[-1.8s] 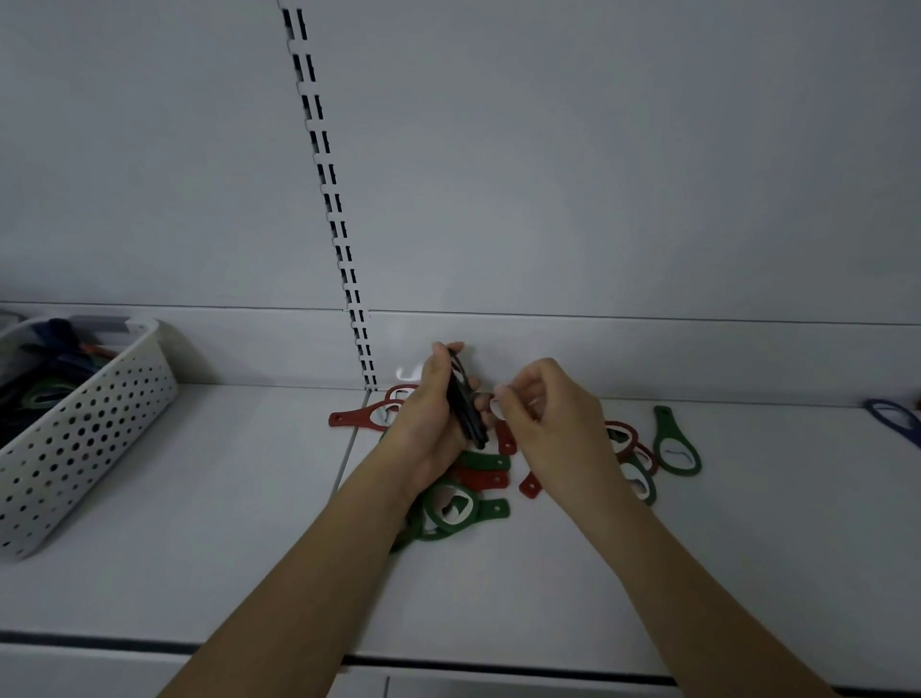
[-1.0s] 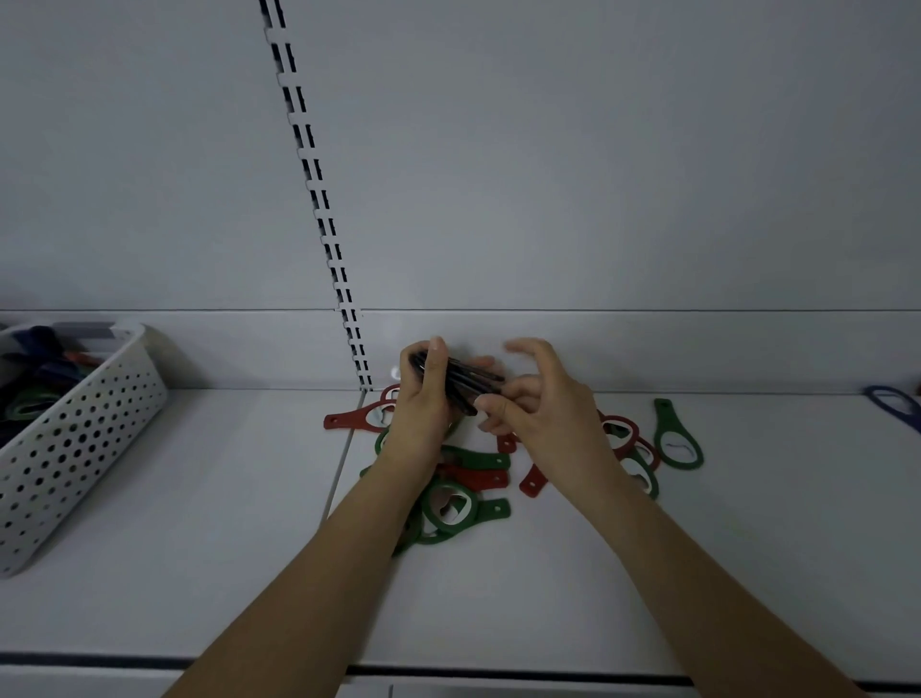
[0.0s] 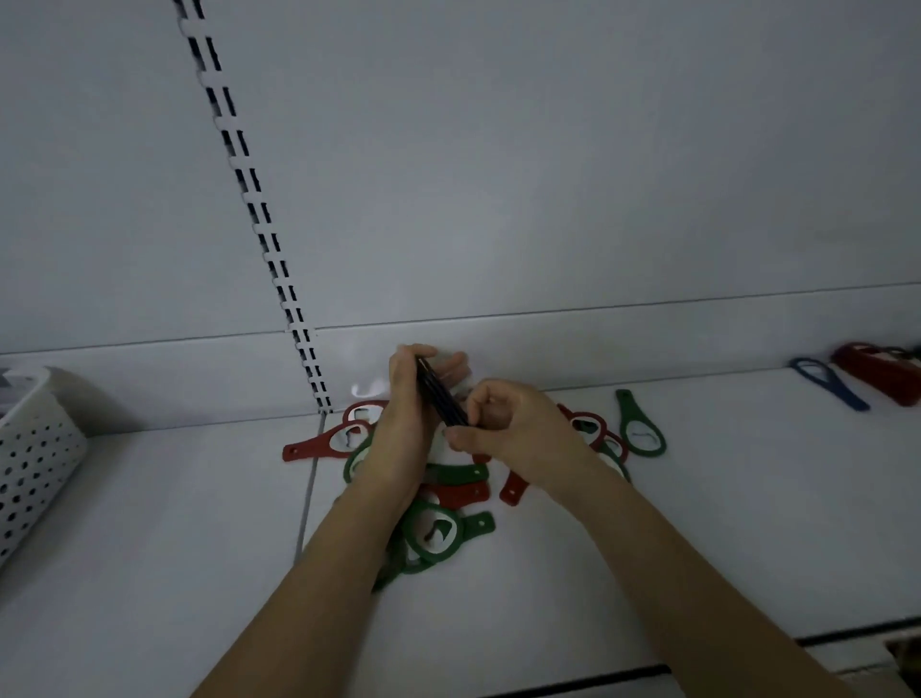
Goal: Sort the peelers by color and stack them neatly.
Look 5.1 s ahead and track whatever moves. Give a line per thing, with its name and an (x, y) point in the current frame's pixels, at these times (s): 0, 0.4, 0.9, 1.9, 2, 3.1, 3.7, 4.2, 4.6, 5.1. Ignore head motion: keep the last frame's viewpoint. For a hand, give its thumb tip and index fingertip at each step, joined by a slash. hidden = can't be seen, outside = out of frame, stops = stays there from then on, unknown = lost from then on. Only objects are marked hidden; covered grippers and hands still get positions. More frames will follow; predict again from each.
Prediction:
stack of black openers: (440, 394) (725, 365) outside (920, 354) outside hidden hidden hidden hidden hidden
red opener: (586, 429) (586, 429) (586, 429) (586, 429) (586, 429) (586, 429) (586, 429) (555, 440) (571, 443) (556, 437)
red opener: (614, 445) (614, 445) (614, 445) (614, 445) (614, 445) (614, 445) (614, 445) (607, 435) (593, 453) (576, 404)
red opener: (515, 486) (515, 486) (515, 486) (515, 486) (515, 486) (515, 486) (515, 486) (515, 486) (515, 486) (523, 437)
left hand: (409, 339)/(444, 349) (634, 421)/(644, 423) (865, 443)/(844, 412) (853, 418)/(801, 397) (851, 419)/(801, 397) (861, 427)/(835, 399) (576, 462)/(554, 454) (544, 465)/(531, 458) (540, 480)/(539, 460) (554, 453)/(550, 470)
right hand: (448, 434)/(471, 428) (722, 408)/(763, 420) outside outside outside (915, 267)/outside (649, 420)/(608, 411) (603, 447)/(580, 406) (589, 465)/(591, 444) (579, 406)/(592, 403)

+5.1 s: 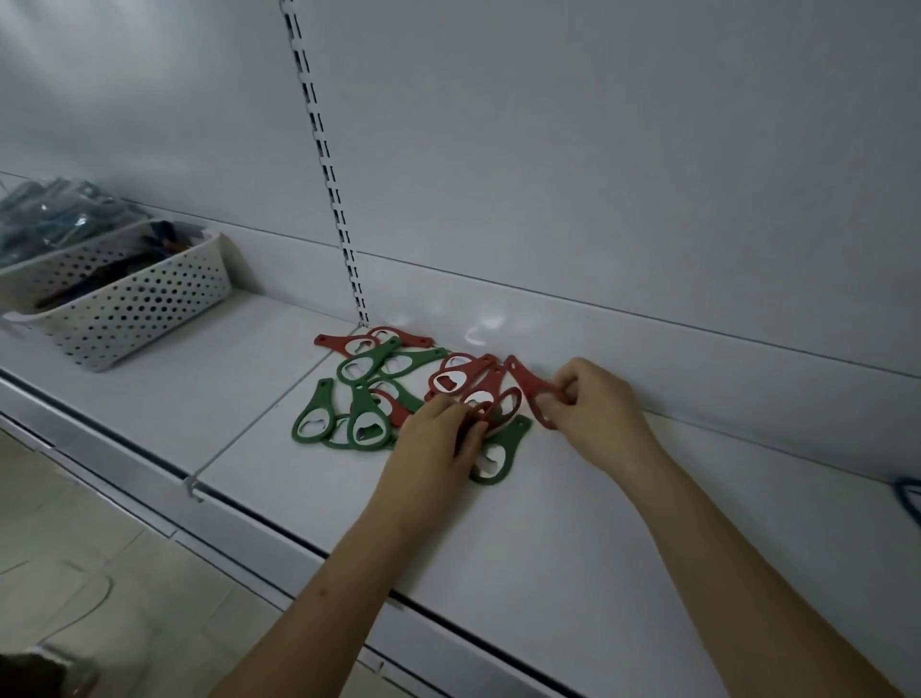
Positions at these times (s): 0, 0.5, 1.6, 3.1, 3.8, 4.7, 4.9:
red opener: (535, 391) (500, 384) hidden hidden hidden hidden hidden
red opener: (453, 361) (453, 361) (453, 361) (463, 368) (463, 367) (386, 398) hidden
left hand: (483, 420)/(477, 434) (455, 412)/(478, 381) (398, 394)/(409, 375) (353, 356)/(359, 338) (365, 374)/(374, 341) (379, 381)/(400, 350) (375, 381)/(383, 350)
right hand: (538, 394)/(552, 397) (520, 370)/(509, 353) (459, 406)/(461, 368) (484, 370)/(484, 346) (470, 323)/(470, 329) (377, 366)/(371, 354) (391, 363)/(403, 366)

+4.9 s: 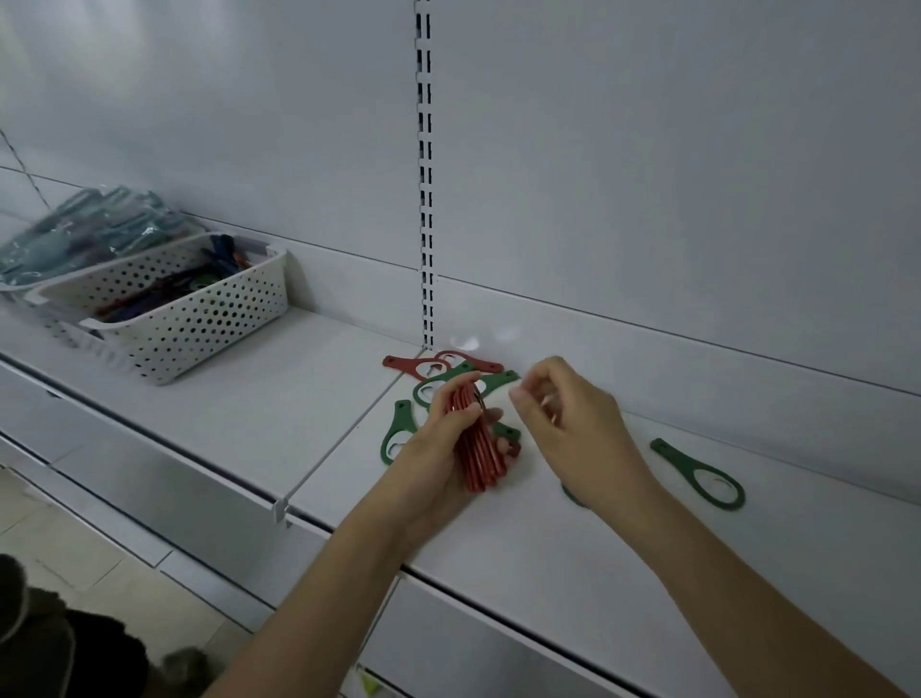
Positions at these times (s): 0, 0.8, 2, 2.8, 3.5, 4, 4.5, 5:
left hand: (482, 405)/(490, 373) (554, 399)/(556, 378) (897, 546)/(845, 502) (891, 545)/(840, 503) (897, 543)/(846, 499) (907, 547)/(856, 503) (675, 458)/(679, 437) (401, 376)/(404, 356)
right hand: (510, 387)/(519, 390) (561, 477)/(603, 462) outside outside outside outside (754, 413)/(766, 412) (475, 439)/(482, 415)

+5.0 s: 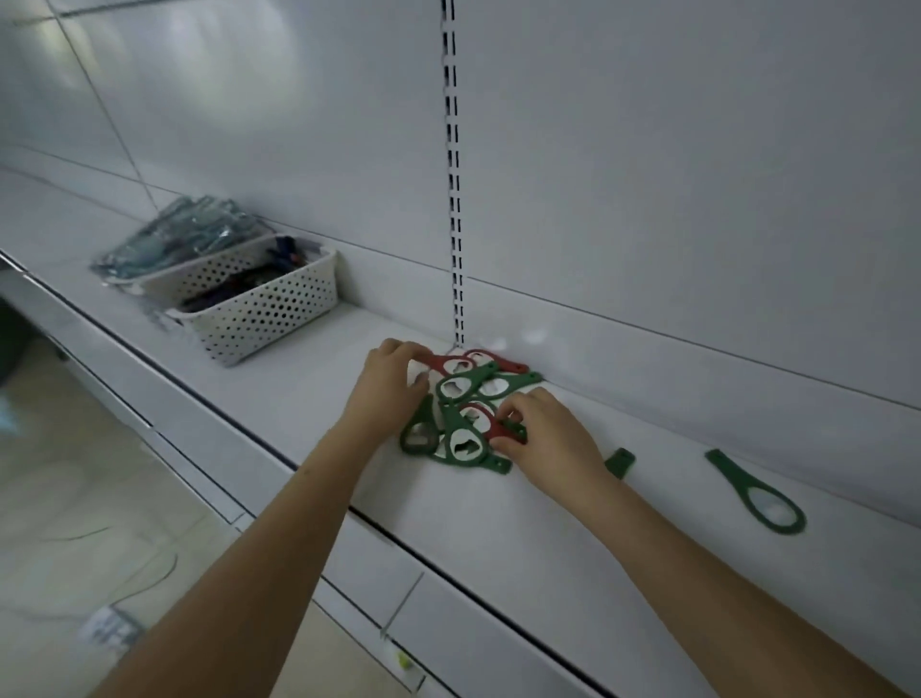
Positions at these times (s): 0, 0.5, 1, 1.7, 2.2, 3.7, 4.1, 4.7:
red opener: (448, 364) (438, 352) (440, 310) (419, 335) (406, 349) hidden hidden hidden
red opener: (494, 360) (494, 360) (486, 357) (474, 352) (416, 319) hidden hidden hidden
red opener: (489, 423) (530, 380) (446, 321) hidden hidden outside outside outside
left hand: (424, 372)/(430, 353) (437, 355)/(429, 355) (448, 312)/(469, 324) (404, 323)/(408, 312) (397, 317)/(407, 318) outside outside outside
right hand: (486, 437)/(497, 414) (539, 400)/(540, 406) (472, 340)/(463, 374) (494, 353)/(496, 359) (421, 328)/(427, 329) outside outside outside

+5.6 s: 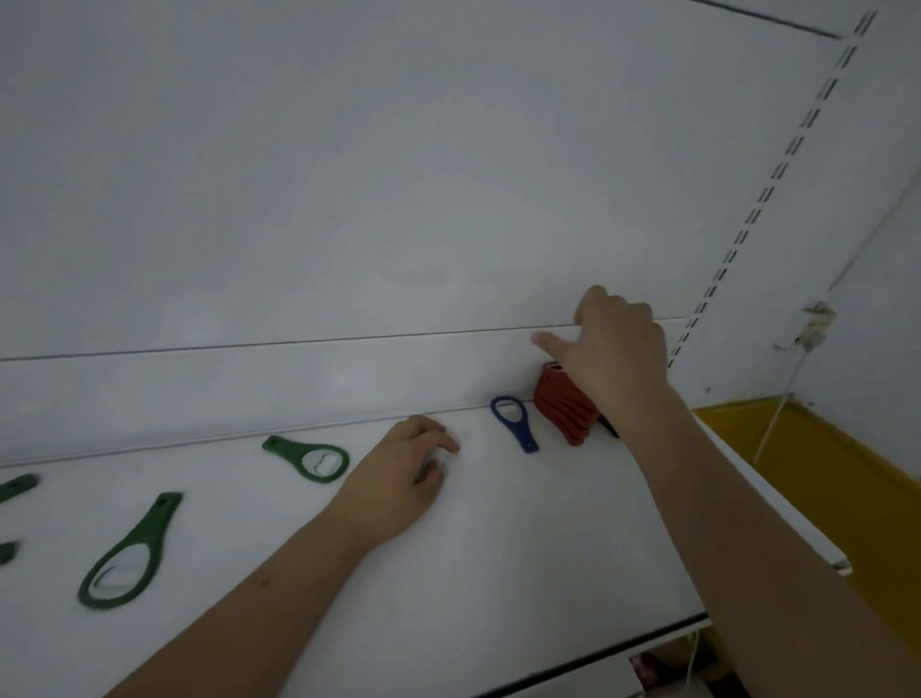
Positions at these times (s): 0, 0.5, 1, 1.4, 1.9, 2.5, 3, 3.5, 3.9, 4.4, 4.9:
green opener: (309, 458) (309, 458) (224, 477) (9, 565) hidden hidden hidden hidden hidden hidden hidden
green opener: (131, 554) (131, 535) (130, 516) hidden hidden hidden hidden hidden hidden hidden hidden
left hand: (431, 465)/(458, 449) (228, 500)/(197, 469) (137, 540)/(116, 547) outside/(25, 558) outside outside outside outside outside outside outside
right hand: (534, 332)/(584, 319) (302, 459)/(335, 432) (232, 469)/(225, 498) (8, 557)/(44, 576) outside outside outside outside outside outside outside

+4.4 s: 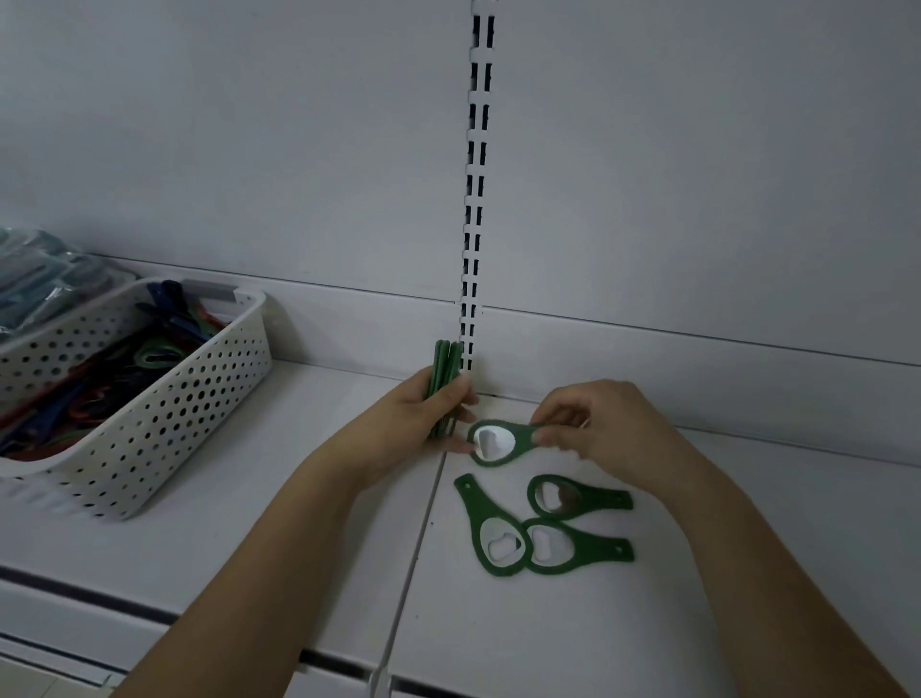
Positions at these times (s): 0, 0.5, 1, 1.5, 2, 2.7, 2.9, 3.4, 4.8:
green opener: (494, 528) (494, 528) (524, 446) hidden hidden hidden hidden hidden hidden
green opener: (573, 496) (573, 496) (573, 496) (573, 496) (562, 427) (504, 448) (495, 436) hidden hidden
green opener: (568, 547) (568, 547) (568, 547) (568, 547) (568, 547) (568, 547) (557, 548) (527, 439) hidden
left hand: (470, 373)/(476, 390) (471, 398)/(479, 389) (453, 364)/(461, 361) (487, 410)/(498, 401) (512, 407)/(519, 423) (502, 433)/(495, 434) (498, 409)/(504, 409) (498, 407)/(508, 417) (546, 510)/(551, 454)
right hand: (531, 437)/(529, 428) (498, 413)/(522, 408) (500, 442)/(503, 439) (542, 449)/(553, 426) (575, 433)/(581, 425) (560, 461)/(569, 439) (562, 563)/(578, 531) (541, 417)/(517, 412) (570, 495)/(597, 475)

